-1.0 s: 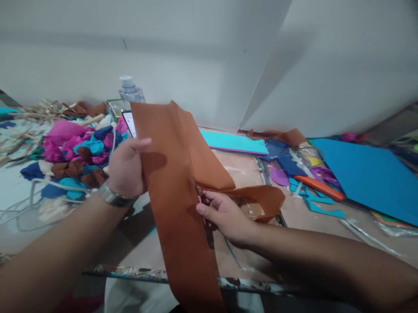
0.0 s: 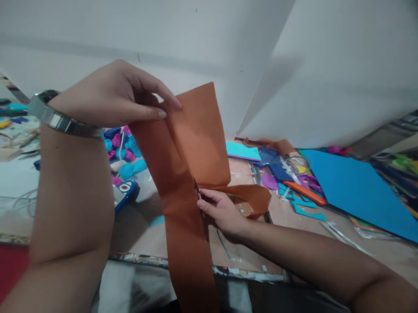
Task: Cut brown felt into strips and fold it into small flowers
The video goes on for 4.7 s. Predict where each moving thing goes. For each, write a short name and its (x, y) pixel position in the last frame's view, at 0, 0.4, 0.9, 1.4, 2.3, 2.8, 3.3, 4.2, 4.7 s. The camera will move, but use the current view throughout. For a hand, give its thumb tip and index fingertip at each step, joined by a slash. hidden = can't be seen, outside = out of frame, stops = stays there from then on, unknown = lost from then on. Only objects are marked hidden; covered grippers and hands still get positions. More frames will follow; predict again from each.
brown felt strip: (218, 182) (214, 183) (213, 184) (214, 186) (215, 185) (214, 184) (211, 184) (220, 190) (224, 191)
small pink thread snips: (199, 193) (199, 192) (200, 192) (201, 192) (202, 188) (202, 187) (202, 187) (200, 184) (201, 183)
right hand: (194, 202)/(186, 192) (194, 201)/(188, 189) (195, 200)/(191, 188) (196, 202)/(189, 191) (197, 196)/(191, 189) (198, 197)/(192, 187) (197, 196)/(191, 183) (195, 193)/(189, 190) (196, 193)/(192, 195)

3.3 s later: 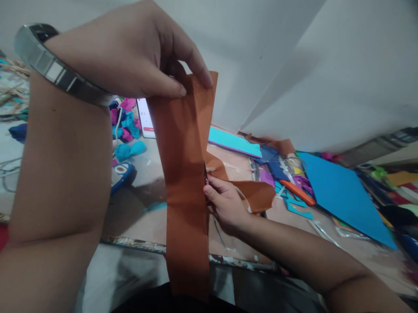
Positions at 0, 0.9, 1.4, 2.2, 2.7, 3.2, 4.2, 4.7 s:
brown felt strip: (222, 175) (232, 182) (236, 183) stops
left hand: (193, 93)/(203, 83) (195, 98)/(208, 92) (193, 96)/(207, 91) (190, 98)/(208, 90) (192, 94)/(205, 88) (192, 97)/(205, 91) (188, 101)/(209, 95) (192, 102)/(209, 98)
right hand: (201, 185)/(194, 172) (200, 182)/(192, 179) (201, 182)/(194, 184) (202, 182)/(193, 176) (201, 183)/(193, 181) (200, 182)/(192, 179) (200, 179)/(193, 180) (199, 181)/(192, 173)

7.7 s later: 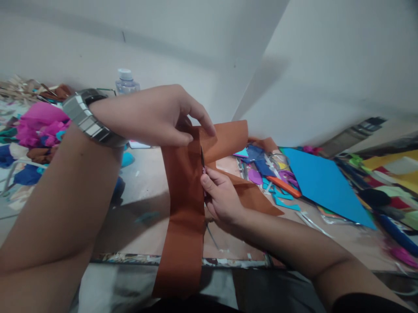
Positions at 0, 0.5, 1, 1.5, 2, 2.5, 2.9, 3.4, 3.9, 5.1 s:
brown felt strip: (186, 211) (188, 211) (193, 215) (195, 214) (199, 216) (202, 217) (200, 216) (191, 203) (345, 102) (228, 146)
brown felt strip: (238, 184) (240, 185) (243, 186) (244, 186) (247, 190) (249, 191) (248, 190) (225, 177) (184, 167) (136, 190)
small pink thread snips: (203, 166) (204, 165) (210, 162) (212, 161) (217, 160) (219, 158) (217, 159) (216, 193) outside (206, 150)
left hand: (190, 137)/(211, 137) (190, 138)/(212, 138) (195, 144)/(218, 143) (199, 145)/(219, 143) (201, 148)/(224, 146) (205, 151)/(228, 153) (203, 149)/(226, 147) (189, 105)/(214, 82) (99, 62)/(103, 62) (7, 119)/(28, 99)
right hand: (199, 176)/(190, 172) (200, 174)/(191, 173) (204, 172)/(197, 177) (205, 170)/(200, 179) (209, 170)/(200, 171) (212, 168)/(205, 176) (210, 168)/(201, 166) (190, 202)/(188, 192) (376, 59)/(366, 62) (193, 182)/(195, 176)

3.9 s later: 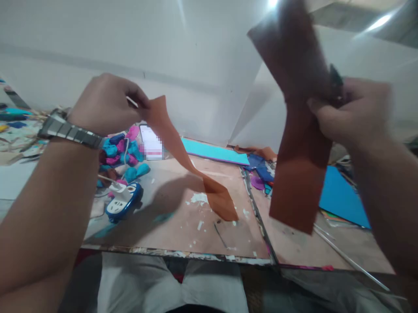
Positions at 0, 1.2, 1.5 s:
brown felt strip: (304, 122) (227, 154) (227, 154)
brown felt strip: (194, 170) (157, 190) (181, 203)
small pink thread snips: (337, 85) (210, 158) (210, 158)
left hand: (149, 110)/(148, 108) (94, 141)/(101, 129) (199, 187)/(196, 180)
right hand: (310, 98)/(311, 97) (201, 184)/(202, 180) (203, 216)/(202, 205)

